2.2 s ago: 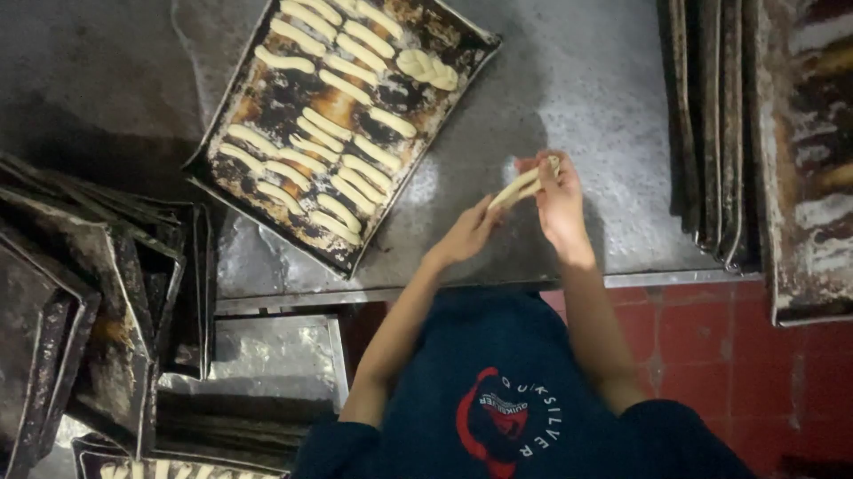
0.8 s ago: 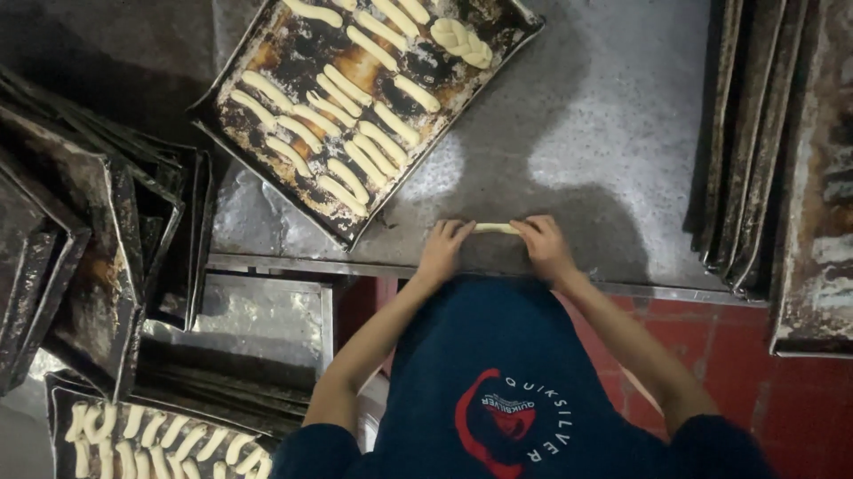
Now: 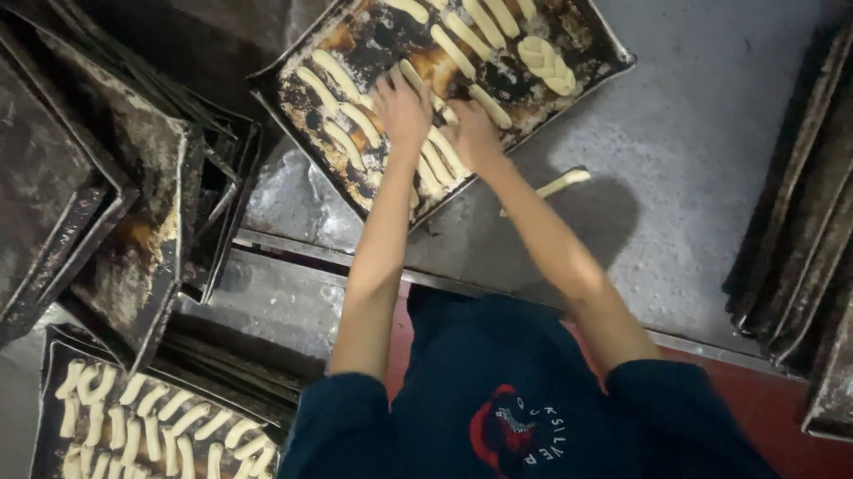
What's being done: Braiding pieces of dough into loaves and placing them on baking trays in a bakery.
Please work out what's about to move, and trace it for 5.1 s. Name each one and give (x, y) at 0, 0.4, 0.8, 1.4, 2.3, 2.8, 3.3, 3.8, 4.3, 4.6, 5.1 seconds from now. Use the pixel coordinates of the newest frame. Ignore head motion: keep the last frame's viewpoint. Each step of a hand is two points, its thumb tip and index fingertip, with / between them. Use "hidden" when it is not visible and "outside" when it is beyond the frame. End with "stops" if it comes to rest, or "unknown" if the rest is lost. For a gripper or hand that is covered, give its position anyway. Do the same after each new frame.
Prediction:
pale dough strip: (554, 186) (554, 186) (554, 186) (554, 186) (554, 186) (543, 189) (599, 235) (598, 237) (595, 230) (593, 223) hidden
pale dough strip: hidden (511, 136) (665, 255) (655, 251) (715, 264) (737, 286) (737, 286) (718, 271) (703, 259) (716, 258) hidden
pale dough strip: hidden (449, 72) (494, 162) (543, 260) (599, 249) (615, 249) (615, 249) (615, 249) (580, 223) (643, 227) hidden
left hand: (429, 76)/(393, 64) (451, 75)/(441, 80) (592, 253)/(591, 243) (544, 225)/(539, 213) (619, 199)/(632, 182) (516, 207)/(516, 193) (580, 256)/(574, 246) (579, 257)/(561, 230) (529, 238)/(526, 232) (601, 269)/(616, 236) (625, 258)/(627, 244)
right hand: (443, 127)/(448, 103) (510, 130)/(520, 140) (629, 222)/(633, 210) (617, 185)/(620, 183) (635, 236)/(649, 236) (553, 176)/(566, 162) (610, 198)/(608, 189) (598, 187)/(641, 146) (664, 241)/(675, 237) (681, 222)/(687, 221) (640, 232)/(647, 227)

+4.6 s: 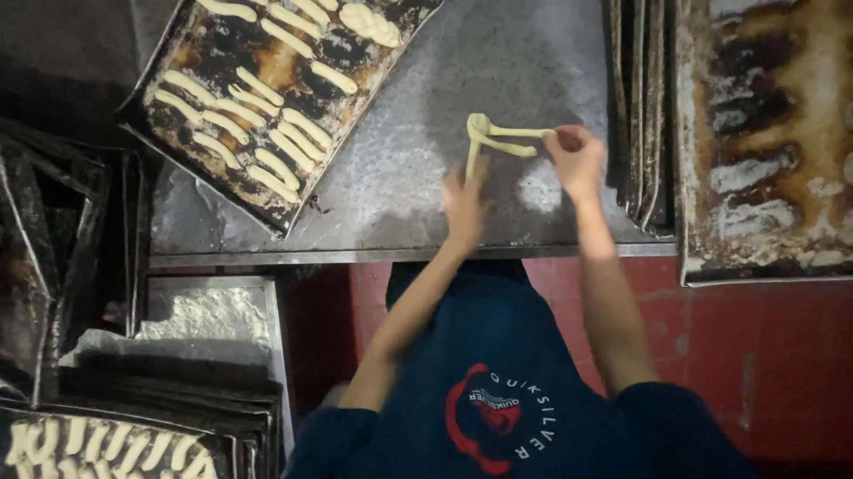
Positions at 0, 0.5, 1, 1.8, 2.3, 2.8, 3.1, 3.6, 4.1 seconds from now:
braided dough loaf: hidden (486, 148) (486, 148) (519, 160) (772, 75) (765, 69) (746, 75) stops
left hand: (489, 199)/(485, 162) (507, 182)/(506, 169) (489, 192)/(492, 180) (499, 165)/(512, 140) (733, 101)/(758, 37) (741, 93)/(764, 25) (463, 93)/(461, 78) (337, 168)/(338, 159) (286, 102)/(290, 91)
right hand: (548, 134)/(555, 131) (516, 155)/(520, 148) (505, 173)/(504, 163) (539, 169)/(540, 154) (819, 80)/(824, 62) (791, 86)/(813, 66) (770, 49)/(788, 11) outside outside

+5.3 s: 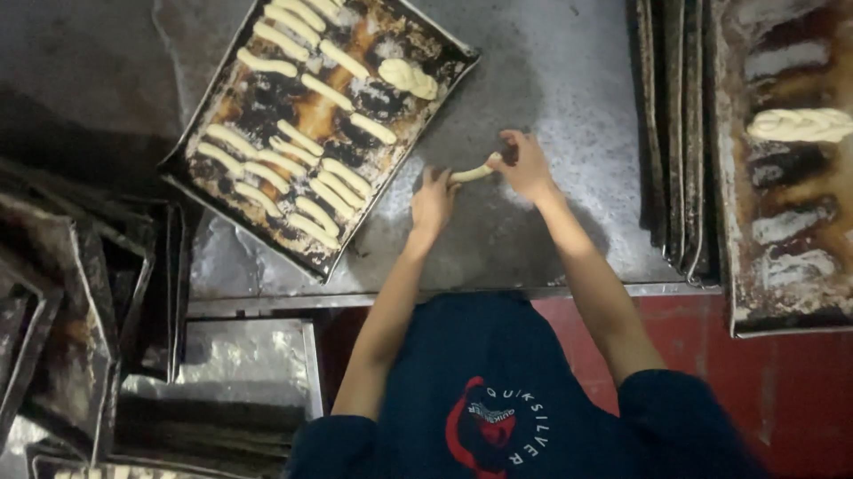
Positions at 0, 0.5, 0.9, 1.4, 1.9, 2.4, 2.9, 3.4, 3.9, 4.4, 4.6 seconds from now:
pale dough strip: (471, 174) (460, 176) (450, 182) stops
pale dough strip: (496, 160) (535, 168) (492, 208) (500, 224) (474, 200) (466, 193) (451, 185) (425, 169) (511, 173) (529, 195) (532, 208)
pale dough strip: hidden hidden (499, 255) (456, 246) (417, 238) (411, 236) stops
left hand: (458, 185)/(449, 173) (444, 190)/(442, 177) (506, 215)/(498, 198) (461, 245)/(455, 226) (405, 229)/(398, 212) (377, 118)/(352, 118) (286, 138)/(259, 140) (439, 174)/(432, 162) (516, 209)/(502, 177) (500, 213)/(500, 202) (506, 227)/(507, 215)
right hand: (489, 160)/(503, 135) (532, 166)/(532, 149) (492, 208)/(513, 190) (515, 212)/(520, 205) (478, 179)/(482, 150) (463, 176)/(464, 160) (446, 168)/(446, 152) (432, 166)/(431, 150) (507, 176)/(503, 151) (549, 162)/(559, 155) (553, 192)/(564, 189)

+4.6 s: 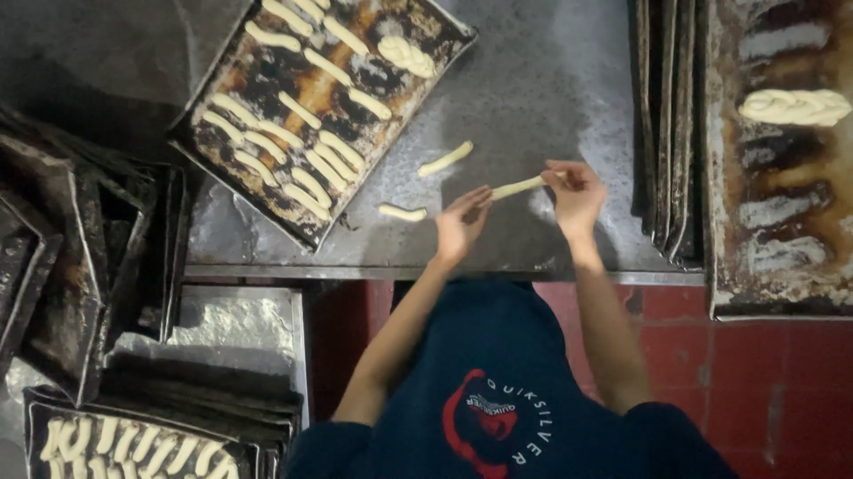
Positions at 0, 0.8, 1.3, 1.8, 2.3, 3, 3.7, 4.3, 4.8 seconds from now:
pale dough strip: (446, 160) (446, 160) (446, 160) (446, 148) (450, 146) (460, 143) (446, 153) (428, 164) (437, 157)
pale dough strip: (516, 188) (522, 222) (496, 186) (491, 189) (497, 181) (502, 209) (502, 209) (501, 215) (471, 184)
pale dough strip: (403, 213) (403, 213) (403, 213) (403, 213) (403, 213) (403, 213) (413, 195) (510, 150) (481, 145)
left hand: (489, 205)/(490, 194) (515, 232)/(507, 199) (474, 203)/(471, 192) (433, 160)/(430, 151) (473, 200)/(469, 192) (440, 157)/(444, 146) (396, 197)/(394, 199) (478, 127)/(477, 126) (474, 209)/(470, 196)
right hand: (537, 173)/(548, 170) (530, 228)/(535, 199) (523, 182)/(519, 170) (472, 134)/(471, 126) (521, 173)/(513, 167) (466, 137)/(471, 125) (436, 200)/(438, 195) (520, 205)/(535, 194) (478, 161)/(478, 153)

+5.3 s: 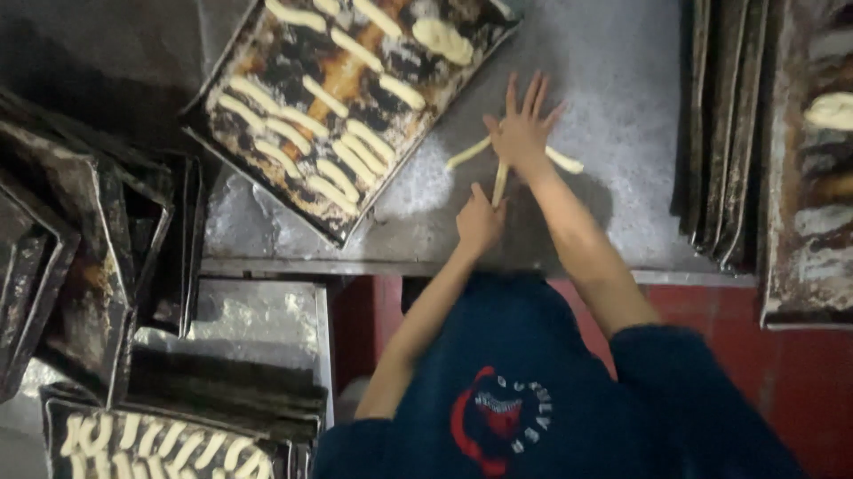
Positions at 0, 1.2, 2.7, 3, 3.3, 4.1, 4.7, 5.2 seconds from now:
braided dough loaf: hidden (516, 148) (523, 162) (570, 195) outside outside hidden hidden
pale dough strip: (357, 51) (357, 51) (357, 51) (357, 51) (357, 51) (339, 51) (326, 52) (322, 80)
left hand: (506, 199)/(482, 194) (475, 174)/(468, 169) (508, 151)/(543, 140) (544, 200)/(558, 182) (847, 266)/outside (544, 161)/(542, 131) (316, 184)/(321, 177) (306, 83)/(311, 85)
right hand: (482, 114)/(513, 73) (515, 169)/(513, 166) (517, 184)/(526, 170) (589, 201)/(587, 189) outside (817, 178)/(848, 157) (331, 42)/(329, 22) (323, 36)/(324, 42)

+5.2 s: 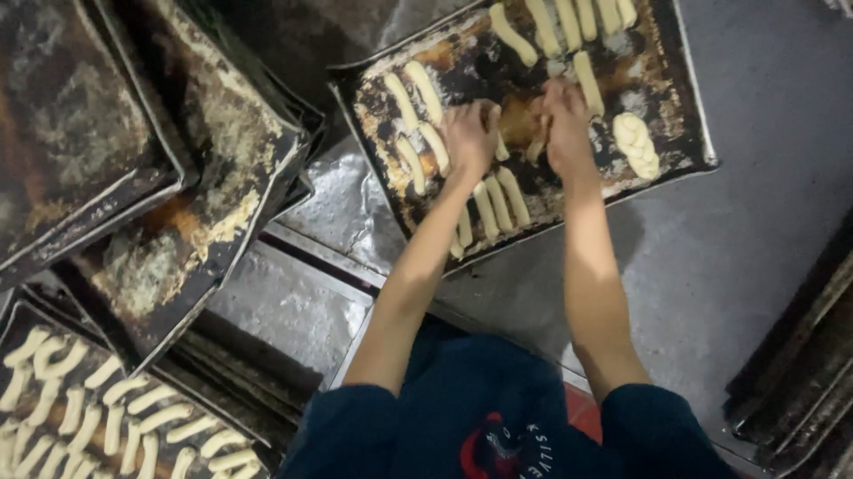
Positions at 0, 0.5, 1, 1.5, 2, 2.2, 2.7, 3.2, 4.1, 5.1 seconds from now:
pale dough strip: (540, 136) (563, 150) (628, 249) (611, 265) (598, 290) (595, 296) (621, 254) stops
pale dough strip: (497, 138) (533, 157) hidden hidden hidden hidden hidden hidden hidden hidden
pale dough strip: (460, 139) (460, 139) (460, 139) (460, 139) (460, 139) (460, 139) (460, 139) (450, 137) (566, 166) (619, 327)
pale dough strip: (400, 101) (400, 101) (400, 101) (400, 101) (400, 101) (400, 101) (400, 101) (400, 101) (400, 67) hidden
left hand: (493, 109)/(492, 110) (559, 154)/(511, 97) (601, 256)/(597, 242) (588, 273)/(584, 239) (574, 313)/(589, 288) (566, 294)/(579, 286) (571, 233)/(578, 215) (442, 136)/(440, 131) (421, 59)/(397, 53) (601, 320)/(600, 313)
right hand: (554, 85)/(544, 86) (576, 136)/(550, 137) (670, 225)/(667, 230) (638, 254)/(649, 229) (596, 310)/(614, 285) (601, 304)/(607, 294) (610, 240)/(627, 203) (453, 119)/(460, 121) (572, 147)/(571, 148) (638, 349)/(641, 332)

